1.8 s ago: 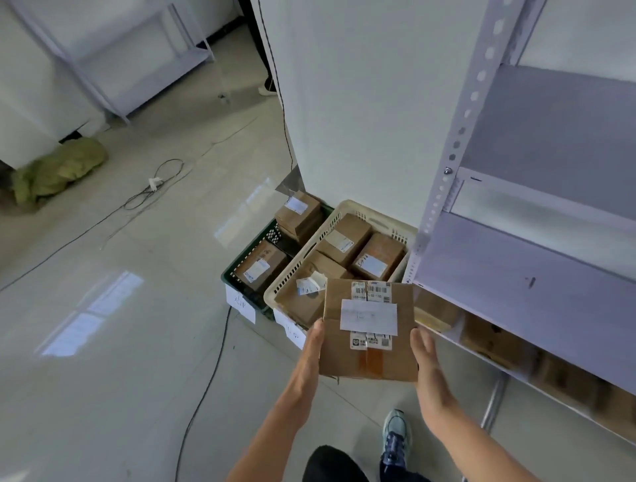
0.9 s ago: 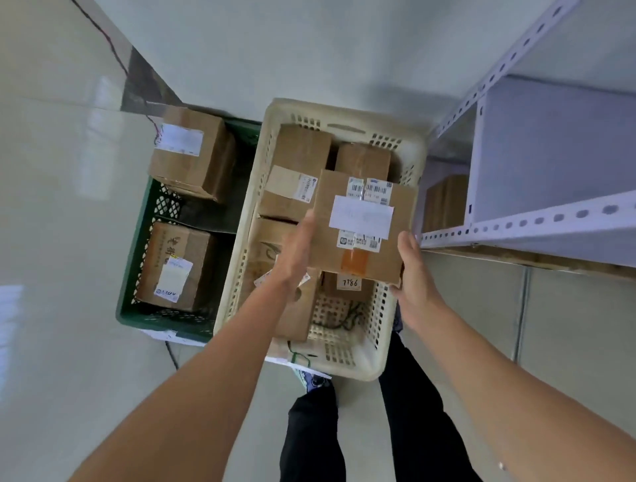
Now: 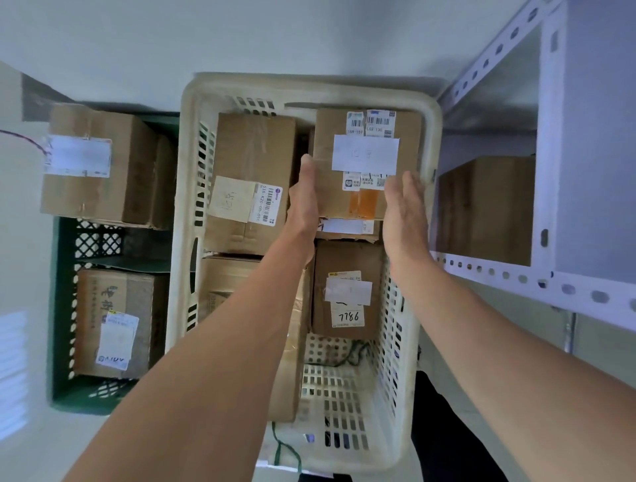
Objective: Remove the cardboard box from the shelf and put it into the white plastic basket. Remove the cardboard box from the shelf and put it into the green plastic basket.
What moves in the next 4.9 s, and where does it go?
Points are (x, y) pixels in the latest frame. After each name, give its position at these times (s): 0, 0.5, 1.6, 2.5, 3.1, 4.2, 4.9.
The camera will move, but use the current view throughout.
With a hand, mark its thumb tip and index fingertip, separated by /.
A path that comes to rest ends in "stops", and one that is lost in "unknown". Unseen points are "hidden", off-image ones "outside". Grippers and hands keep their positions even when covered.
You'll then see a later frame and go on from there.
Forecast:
left hand: (312, 153)/(323, 170) (292, 148)/(298, 151) unknown
right hand: (393, 177)/(410, 168) (444, 166)/(428, 156) unknown

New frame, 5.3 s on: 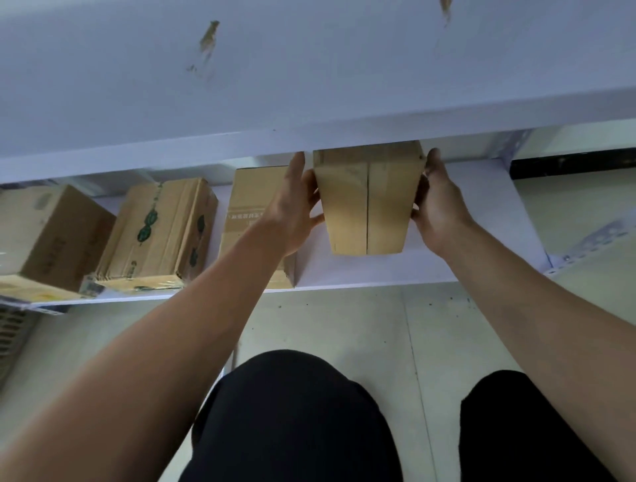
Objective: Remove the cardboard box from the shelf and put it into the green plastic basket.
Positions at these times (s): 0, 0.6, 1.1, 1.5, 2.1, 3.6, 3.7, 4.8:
long cardboard box with red-marked label: (368, 197) (366, 194) (366, 220) (368, 229) (370, 236) hidden hidden outside
left hand: (296, 154)/(340, 167) (304, 165)/(339, 177) (306, 196)/(341, 212) (309, 217)/(345, 228) (303, 217)/(347, 221) unknown
right hand: (430, 155)/(397, 171) (435, 164)/(402, 178) (424, 195)/(398, 214) (418, 214)/(380, 225) (427, 219)/(388, 219) unknown

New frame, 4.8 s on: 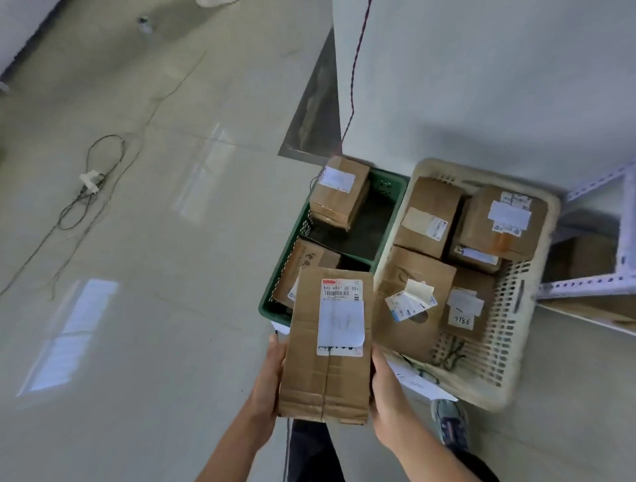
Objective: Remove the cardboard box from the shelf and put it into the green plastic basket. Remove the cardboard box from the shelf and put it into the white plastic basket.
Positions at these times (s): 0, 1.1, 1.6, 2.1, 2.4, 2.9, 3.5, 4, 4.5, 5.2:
long cardboard box with red-marked label: (328, 344) (326, 287) (330, 281) (340, 277) (341, 275) (346, 274) stops
left hand: (277, 331)/(312, 333) (304, 274)/(321, 287) (307, 269)/(322, 282) (317, 266)/(330, 278) (319, 266)/(331, 279) (313, 258)/(319, 262) (358, 244)/(383, 240) unknown
right hand: (370, 334)/(341, 343) (344, 286)/(354, 288) (351, 283)/(352, 285) (355, 291)/(368, 292) (350, 296)/(362, 295) (361, 304)/(373, 298) (525, 343)/(528, 312) unknown

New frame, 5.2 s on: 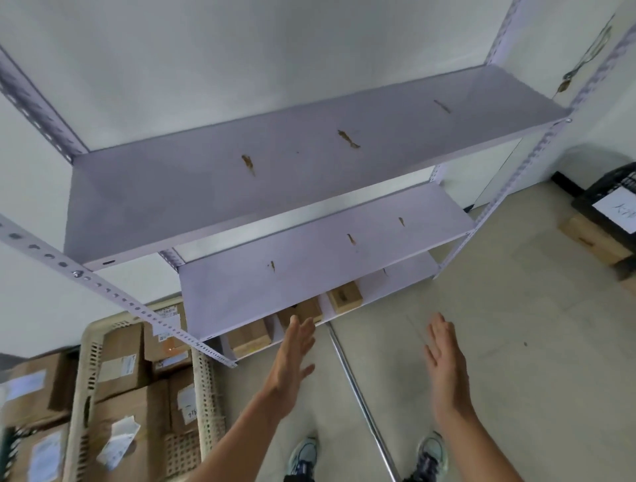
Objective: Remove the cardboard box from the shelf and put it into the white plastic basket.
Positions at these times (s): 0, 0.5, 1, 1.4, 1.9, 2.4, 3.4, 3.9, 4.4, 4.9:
narrow cardboard box with barcode and handwriting: (345, 296) (345, 296) (345, 296) (345, 296) (339, 281) (343, 275) (348, 301) (351, 304) (366, 349) (314, 422)
left hand: (297, 320)/(315, 318) (359, 318)/(359, 321) (344, 297)/(341, 304) (327, 279)/(324, 285) (319, 274)/(326, 274) (324, 280)/(330, 276) (333, 299)/(347, 295) (333, 304)/(341, 297) (344, 360)/(357, 345) (275, 463)/(286, 431)
right hand: (444, 325)/(435, 312) (460, 293)/(448, 290) (396, 286)/(393, 284) (356, 271)/(354, 274) (358, 265)/(349, 269) (362, 265)/(353, 270) (361, 287)/(349, 292) (366, 293)/(355, 293) (381, 324)/(363, 334) (320, 389)/(303, 395)

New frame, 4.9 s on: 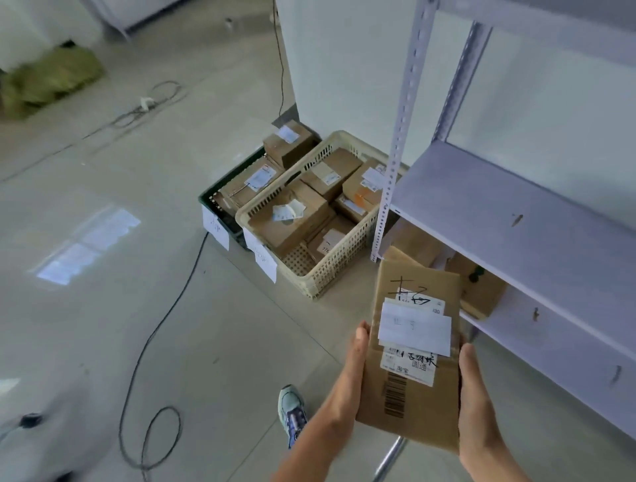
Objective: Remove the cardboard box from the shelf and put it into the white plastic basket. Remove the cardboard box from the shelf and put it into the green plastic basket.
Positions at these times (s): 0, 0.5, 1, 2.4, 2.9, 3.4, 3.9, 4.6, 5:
narrow cardboard box with barcode and handwriting: (411, 353) (275, 242) (292, 207) (331, 225) stops
left hand: (359, 325)/(389, 322) (246, 222)/(270, 237) (277, 182)/(290, 208) (322, 205)/(321, 219) (316, 189)/(323, 206) (283, 87)/(305, 120) (278, 114)/(313, 149) (395, 242)/(403, 272) (441, 256)/(436, 275)
right hand: (466, 340)/(428, 325) (313, 236)/(312, 245) (317, 210)/(313, 224) (343, 227)/(338, 237) (338, 207)/(339, 208) (332, 117)/(360, 146) (384, 213)/(422, 225) (597, 478)/(574, 425) (576, 382)/(563, 370)

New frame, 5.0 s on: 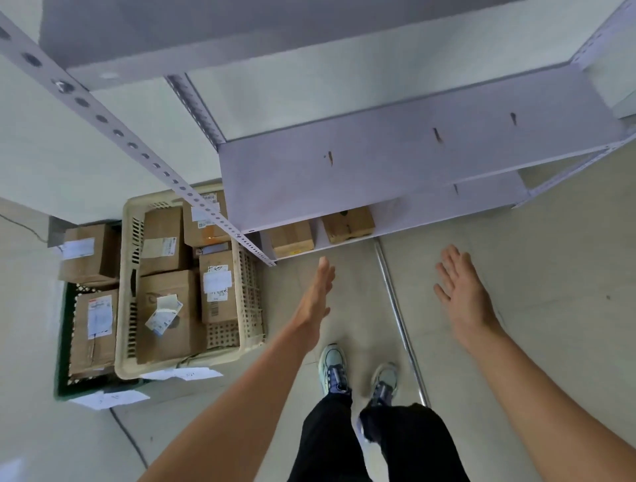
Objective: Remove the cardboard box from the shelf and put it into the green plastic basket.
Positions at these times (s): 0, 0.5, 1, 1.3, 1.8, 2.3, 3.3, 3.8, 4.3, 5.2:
cardboard box with green leaf print: (348, 225) (348, 225) (348, 225) (347, 211) (349, 204) (351, 202) (353, 216) (352, 227) (355, 217) (348, 271)
left hand: (324, 260)/(332, 266) (335, 240)/(334, 247) (332, 207)/(323, 210) (324, 201)/(323, 206) (320, 198)/(330, 201) (321, 205)/(331, 202) (318, 213)/(336, 216) (322, 224)/(339, 222) (324, 221)/(338, 213) (303, 276)/(325, 266)
right hand: (462, 255)/(448, 248) (407, 228)/(403, 227) (380, 198)/(377, 199) (369, 193)/(366, 196) (376, 188)/(367, 191) (382, 195)/(373, 191) (383, 198)/(368, 209) (376, 213)/(363, 216) (382, 212)/(371, 206) (387, 253)/(366, 256)

